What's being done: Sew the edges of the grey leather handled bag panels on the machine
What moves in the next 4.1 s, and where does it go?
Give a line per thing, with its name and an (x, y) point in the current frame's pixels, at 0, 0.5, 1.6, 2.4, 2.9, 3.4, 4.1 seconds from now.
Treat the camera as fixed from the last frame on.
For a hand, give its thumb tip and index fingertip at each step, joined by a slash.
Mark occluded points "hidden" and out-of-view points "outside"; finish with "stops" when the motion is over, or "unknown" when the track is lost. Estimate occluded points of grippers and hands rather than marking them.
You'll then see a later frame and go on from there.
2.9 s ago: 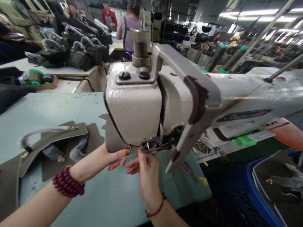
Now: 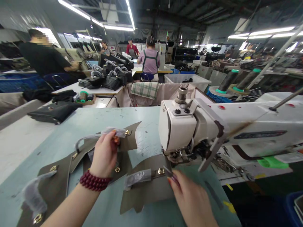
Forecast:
grey leather panel with wrapped handle: (147, 182) (147, 182) (146, 173) (133, 174) (132, 174) (134, 171) (136, 172)
pink thread snips: (172, 177) (198, 183) (203, 183) stops
left hand: (118, 130)/(116, 132) (111, 119)/(132, 117) (143, 212)/(146, 192) (157, 175)/(161, 162) (155, 175)/(159, 161) (158, 170)/(159, 159) (159, 168)/(154, 163)
right hand: (172, 178)/(170, 178) (197, 183)/(195, 177) (169, 172)/(169, 185) (168, 171)/(164, 183) (169, 170)/(163, 179) (168, 164)/(162, 173) (179, 174)/(167, 182)

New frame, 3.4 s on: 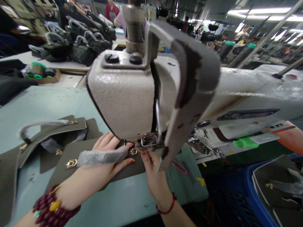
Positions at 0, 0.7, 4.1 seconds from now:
grey leather panel with wrapped handle: (98, 161) (101, 162) (107, 158)
left hand: (131, 158)/(133, 145) (129, 156)/(128, 150) (139, 147)/(140, 155)
right hand: (143, 151)/(137, 160) (153, 160)/(141, 169) (144, 148)/(141, 158)

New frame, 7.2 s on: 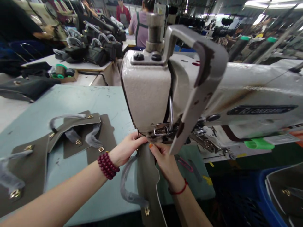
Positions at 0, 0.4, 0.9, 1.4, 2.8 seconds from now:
grey leather panel with wrapped handle: (148, 178) (151, 177) (149, 190) (148, 184) (141, 158)
left hand: (151, 139)/(155, 137) (137, 141)/(139, 132) (150, 163)/(154, 156) (150, 162)/(152, 155) (149, 133)/(149, 127)
right hand: (150, 144)/(152, 158) (153, 157)/(160, 167) (154, 173)/(151, 181) (155, 170)/(151, 180) (151, 143)/(149, 155)

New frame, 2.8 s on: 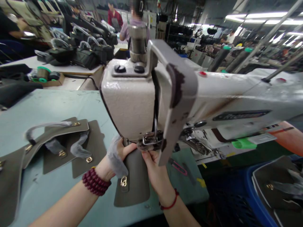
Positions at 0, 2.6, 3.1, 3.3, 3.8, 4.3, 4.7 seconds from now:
grey leather panel with wrapped handle: (133, 167) (122, 151) (122, 152) (127, 161) (131, 162) (132, 159) (133, 158)
right hand: (143, 150)/(141, 163) (137, 151)/(131, 158) (135, 152)/(130, 161) (140, 152)/(136, 161) (140, 152)/(139, 162) (141, 154)/(140, 165) (141, 152)/(141, 163)

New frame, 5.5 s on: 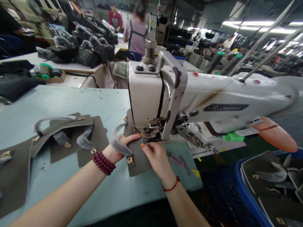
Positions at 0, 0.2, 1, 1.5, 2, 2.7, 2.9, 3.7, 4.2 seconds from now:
left hand: (143, 135)/(144, 131) (143, 134)/(144, 131) (145, 140)/(143, 136) (146, 141)/(141, 135) (146, 140)/(148, 134) (141, 134)/(140, 132) unknown
right hand: (143, 144)/(142, 153) (144, 145)/(145, 155) (152, 141)/(154, 152) (153, 141)/(152, 146) (154, 140)/(153, 145) (149, 140)/(146, 151) (147, 145)/(146, 157) (146, 157)/(145, 170) (149, 155)/(148, 168)

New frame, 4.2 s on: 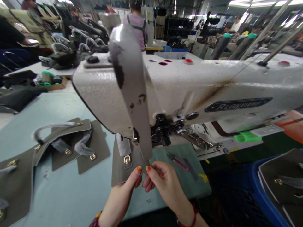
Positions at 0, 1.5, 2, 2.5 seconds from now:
grey leather panel with wrapped handle: (128, 156) (122, 145) (120, 151) (118, 156)
right hand: (145, 164)/(146, 178) (141, 149)/(137, 159) (143, 155)/(140, 166) (150, 151)/(147, 159)

